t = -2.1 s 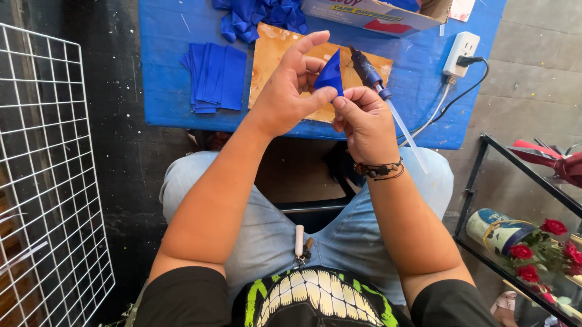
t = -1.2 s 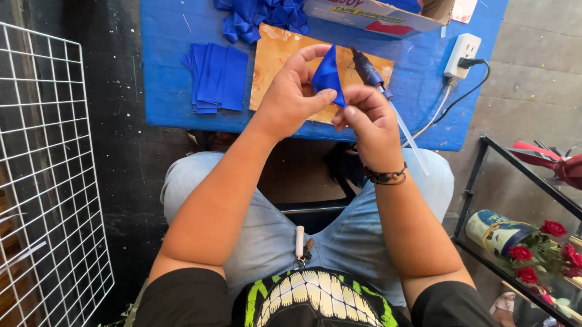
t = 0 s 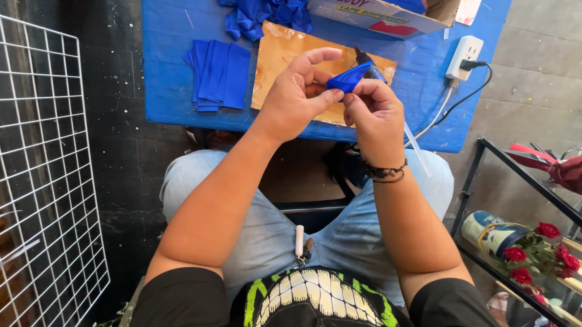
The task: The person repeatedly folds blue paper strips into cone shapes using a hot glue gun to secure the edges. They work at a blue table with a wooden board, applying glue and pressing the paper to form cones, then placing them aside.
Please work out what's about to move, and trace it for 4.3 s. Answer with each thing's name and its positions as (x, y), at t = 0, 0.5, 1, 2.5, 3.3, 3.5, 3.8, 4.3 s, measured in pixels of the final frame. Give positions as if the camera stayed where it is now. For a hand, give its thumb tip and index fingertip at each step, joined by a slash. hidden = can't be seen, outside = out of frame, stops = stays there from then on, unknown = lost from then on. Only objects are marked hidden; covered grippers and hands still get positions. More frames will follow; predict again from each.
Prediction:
blue ribbon strip: (348, 78) (344, 85) (341, 91) (344, 90) (341, 96) (342, 97) (346, 100) (348, 94)
left hand: (342, 95)/(339, 55) (337, 99)/(340, 58) (335, 104)/(342, 64) (334, 104)/(337, 64) (331, 108)/(335, 69) (342, 109)/(338, 86) (338, 95)/(340, 98) (339, 99)/(337, 101)
right hand: (348, 95)/(349, 96) (361, 91)/(354, 74) (360, 81)/(364, 78) (355, 92)/(350, 97) (354, 103)/(349, 91) (356, 93)/(355, 99) (357, 91)/(357, 99) (366, 80)/(361, 88)

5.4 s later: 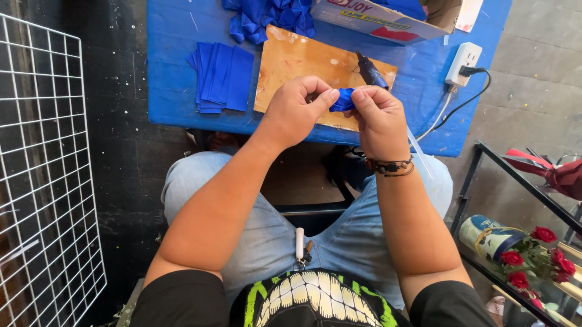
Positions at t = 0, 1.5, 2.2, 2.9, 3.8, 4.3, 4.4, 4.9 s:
blue hot glue gun: (372, 74) (372, 74) (372, 74) (372, 74) (385, 82) (370, 93) (364, 94) (346, 91)
blue ribbon strip: hidden hidden hidden (296, 80) (304, 89) (307, 89) (307, 89) (300, 85)
blue ribbon strip: hidden hidden hidden hidden (286, 72) (280, 87) (279, 84) (276, 72)
blue ribbon strip: hidden hidden hidden (255, 29) (243, 29) stops
left hand: (334, 93)/(334, 100) (232, 59)/(226, 43) (194, 61)/(195, 47) (287, 72)/(285, 60) (301, 97)/(305, 74) (282, 97)/(276, 67) (283, 89)/(288, 62) (303, 103)/(293, 71)
right hand: (357, 92)/(352, 98) (301, 86)/(295, 80) (376, 155)/(370, 147) (383, 129)/(386, 119) (372, 103)/(382, 91) (362, 110)/(361, 115) (359, 111)/(358, 115) (342, 106)/(351, 123)

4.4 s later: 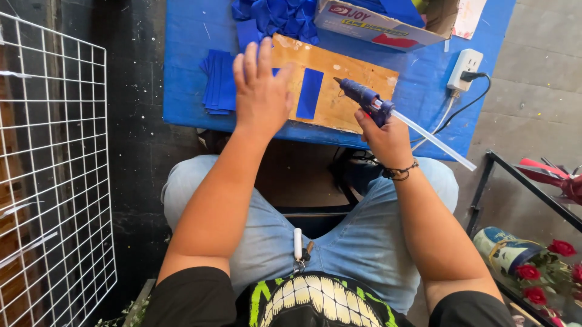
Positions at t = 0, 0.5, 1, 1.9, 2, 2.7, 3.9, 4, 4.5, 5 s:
blue hot glue gun: (363, 96) (345, 94) (338, 90) (336, 94) (337, 96) (338, 109) (358, 109) (352, 103) (337, 90) (337, 89)
blue ribbon strip: (283, 89) (277, 78) stops
left hand: (287, 93)/(292, 67) (307, 107)/(297, 76) (301, 98)/(300, 70) stops
right hand: (359, 114)/(359, 119) (343, 110)/(352, 126) (334, 104)/(344, 119) (331, 107)/(336, 106) (332, 109)/(338, 110) (335, 124)/(350, 138) (356, 124)/(361, 135) (351, 118)/(355, 130) (338, 101)/(340, 103) (336, 101)/(342, 104)

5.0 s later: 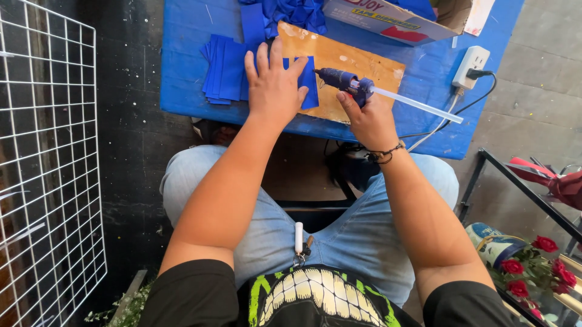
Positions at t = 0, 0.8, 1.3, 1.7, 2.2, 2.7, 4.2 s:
blue hot glue gun: (344, 82) (344, 83) (357, 86) (390, 78) (382, 80) stops
blue ribbon strip: (308, 82) (308, 82) (308, 82) (307, 84) (313, 94) (317, 114) (313, 97)
left hand: (304, 89)/(303, 59) (305, 89)/(303, 59) (303, 89)/(303, 58) (297, 70)/(294, 56) (316, 71)/(316, 70) (328, 101)/(330, 100) (304, 85)/(318, 86)
right hand: (341, 94)/(347, 97) (340, 94)/(344, 90) (357, 100)/(357, 117) (382, 99)/(390, 94) (378, 121)/(396, 100) (334, 110)/(331, 101) (329, 106)/(328, 101)

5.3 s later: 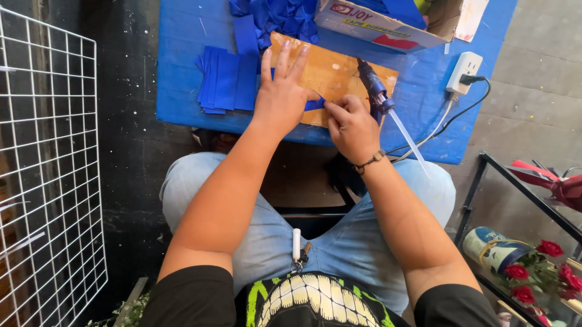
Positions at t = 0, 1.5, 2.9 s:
blue ribbon strip: (314, 104) (326, 85) (336, 80)
left hand: (312, 99)/(320, 98) (322, 88)/(321, 63) (334, 91)/(335, 63)
right hand: (332, 115)/(326, 103) (331, 109)/(331, 106) (342, 97)/(347, 104)

